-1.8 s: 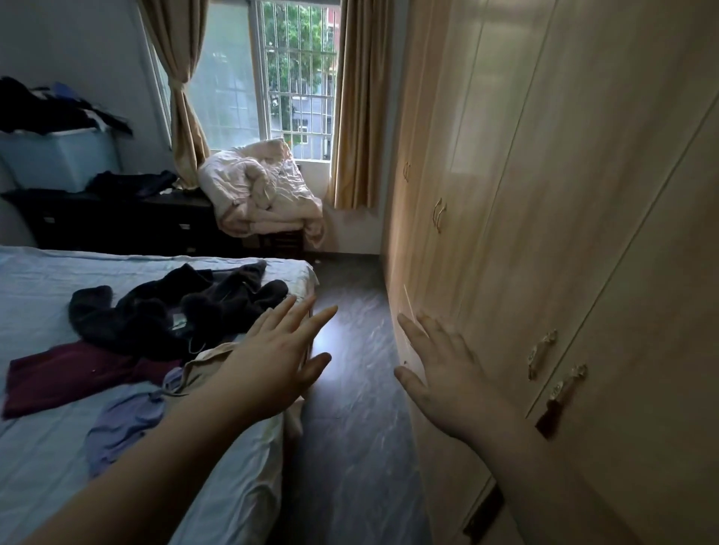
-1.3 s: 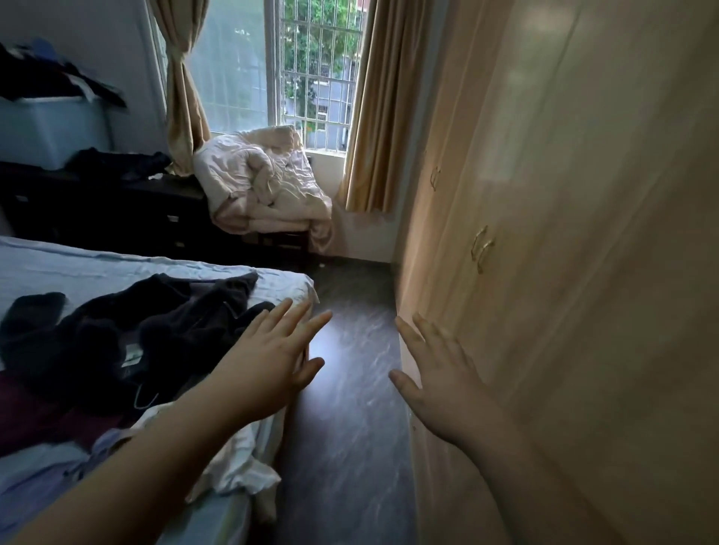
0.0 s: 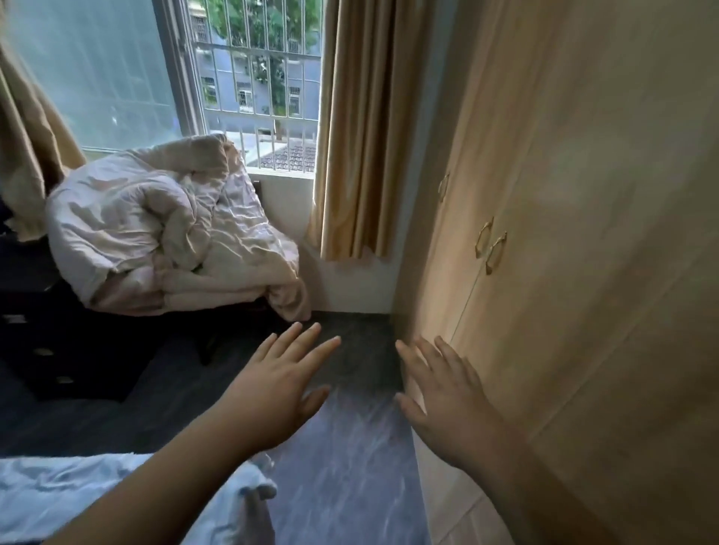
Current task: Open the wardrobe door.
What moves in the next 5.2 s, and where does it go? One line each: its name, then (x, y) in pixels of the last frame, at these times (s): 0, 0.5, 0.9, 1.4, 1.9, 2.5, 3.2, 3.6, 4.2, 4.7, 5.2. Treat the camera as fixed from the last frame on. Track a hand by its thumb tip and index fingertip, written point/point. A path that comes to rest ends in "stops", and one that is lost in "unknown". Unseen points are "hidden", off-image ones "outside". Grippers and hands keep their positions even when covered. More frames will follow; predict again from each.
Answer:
wooden wardrobe door: (550, 242) (550, 242) (550, 242) (550, 242) (498, 238) (450, 287) (463, 244) stops
wooden wardrobe door: (466, 202) (466, 202) (466, 202) (466, 202) (466, 202) (466, 202) (466, 202) (478, 192) (408, 161) (367, 139) (339, 160)
left hand: (330, 386)/(337, 331) (399, 263)/(415, 242) (434, 237)/(453, 225) (443, 228)/(468, 228) (409, 238)/(432, 228) (363, 280)/(388, 275) (437, 226)/(458, 218) (469, 235)/(483, 234) (365, 214)/(383, 203) (332, 184)/(344, 177) (291, 225)/(307, 219)
right hand: (399, 386)/(403, 336) (437, 284)/(449, 263) (449, 258)/(466, 241) (468, 254)/(494, 246) (408, 257)/(437, 255) (319, 302)/(343, 312) (406, 238)/(434, 232) (405, 248)/(433, 246) (337, 224)/(358, 210) (316, 196)/(334, 182) (256, 237)/(281, 228)

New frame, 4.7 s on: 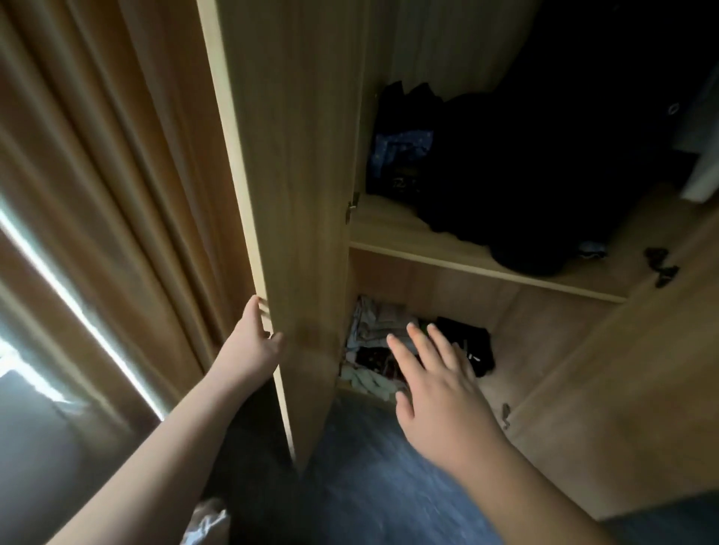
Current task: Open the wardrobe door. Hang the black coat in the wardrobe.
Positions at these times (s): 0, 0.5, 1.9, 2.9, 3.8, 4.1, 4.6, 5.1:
wooden wardrobe door: (301, 202) outside stops
left hand: (283, 335)/(281, 301) (517, 477)/(554, 430) unknown
right hand: (398, 387)/(391, 330) outside/(649, 503) unknown

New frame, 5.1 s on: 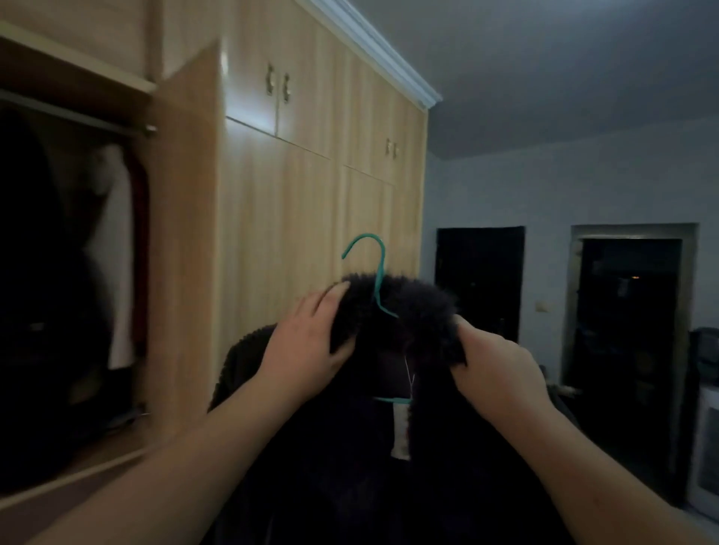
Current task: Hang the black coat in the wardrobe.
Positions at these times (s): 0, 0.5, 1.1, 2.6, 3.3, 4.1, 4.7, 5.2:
black fur-collared coat on green hanger: (376, 461) (40, 385) outside outside outside outside stops
left hand: (352, 337)/(343, 286) outside outside outside outside outside outside outside
right hand: (446, 340)/(436, 308) (153, 294)/(153, 259) (65, 219)/(60, 191) (10, 122)/(3, 111) outside outside outside/(9, 467) outside

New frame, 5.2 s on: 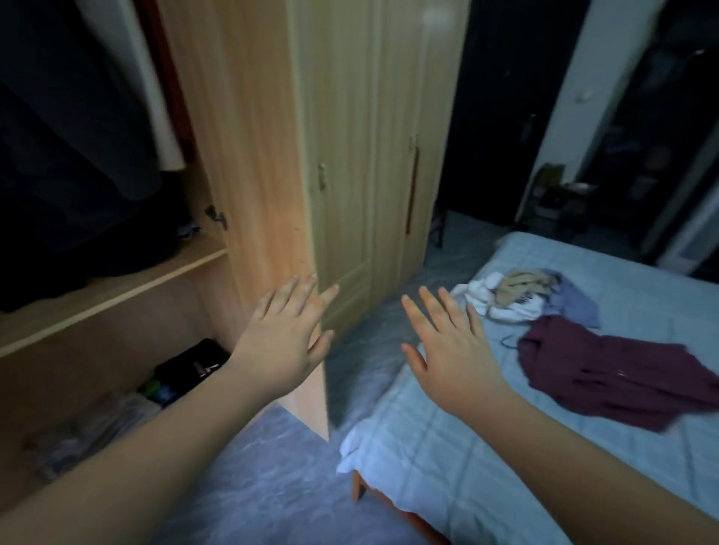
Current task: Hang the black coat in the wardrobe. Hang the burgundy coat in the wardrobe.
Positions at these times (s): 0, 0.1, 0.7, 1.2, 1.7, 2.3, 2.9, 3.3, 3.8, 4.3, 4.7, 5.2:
burgundy coat on purple hanger: (612, 373) (612, 373) (612, 373) (612, 373) (612, 373) (603, 372) (606, 375) (606, 368) (621, 348) (673, 378) outside (546, 298)
left hand: (330, 333)/(331, 289) (396, 322)/(398, 281) (600, 338)/(595, 314) (534, 326)/(527, 316) (528, 358)/(525, 349) (534, 354)/(535, 343) (525, 365)/(525, 357) (517, 362)/(519, 355) (542, 330)/(543, 319) (615, 320)/(621, 284) outside (533, 158)/(515, 149)
right hand: (407, 344)/(410, 300) (463, 346)/(468, 302) (697, 385)/(699, 354) (576, 359)/(579, 341) (542, 383)/(546, 359) (611, 355)/(607, 353) (539, 375)/(551, 367) (544, 374)/(544, 368) (601, 350)/(606, 344) outside outside (656, 177)/(655, 183)

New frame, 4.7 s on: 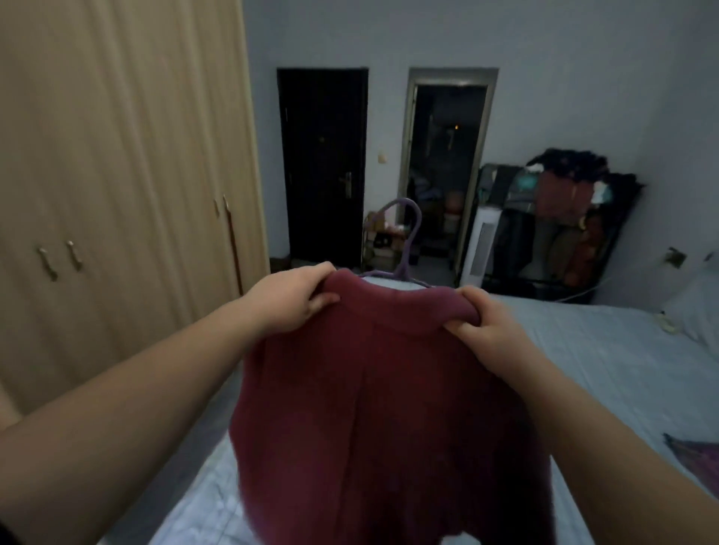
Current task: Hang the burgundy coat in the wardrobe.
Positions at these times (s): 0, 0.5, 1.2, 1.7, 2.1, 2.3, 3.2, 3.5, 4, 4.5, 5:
burgundy coat on purple hanger: (388, 416) (139, 393) hidden hidden hidden outside hidden hidden hidden hidden hidden
left hand: (338, 296)/(336, 282) (28, 252)/(12, 242) unknown
right hand: (441, 318)/(442, 309) (193, 255)/(223, 255) outside unknown

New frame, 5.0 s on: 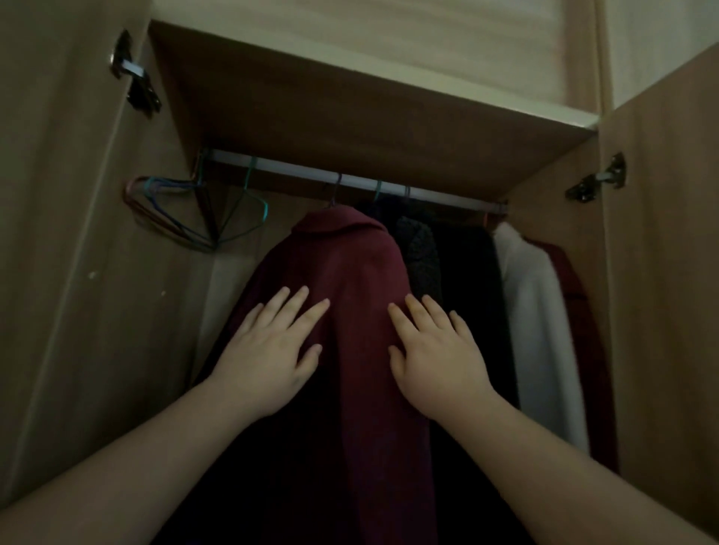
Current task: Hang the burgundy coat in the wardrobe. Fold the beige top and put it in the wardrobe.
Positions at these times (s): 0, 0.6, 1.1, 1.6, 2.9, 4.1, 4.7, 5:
left hand: (321, 345)/(325, 295) outside unknown
right hand: (390, 344)/(394, 301) outside unknown

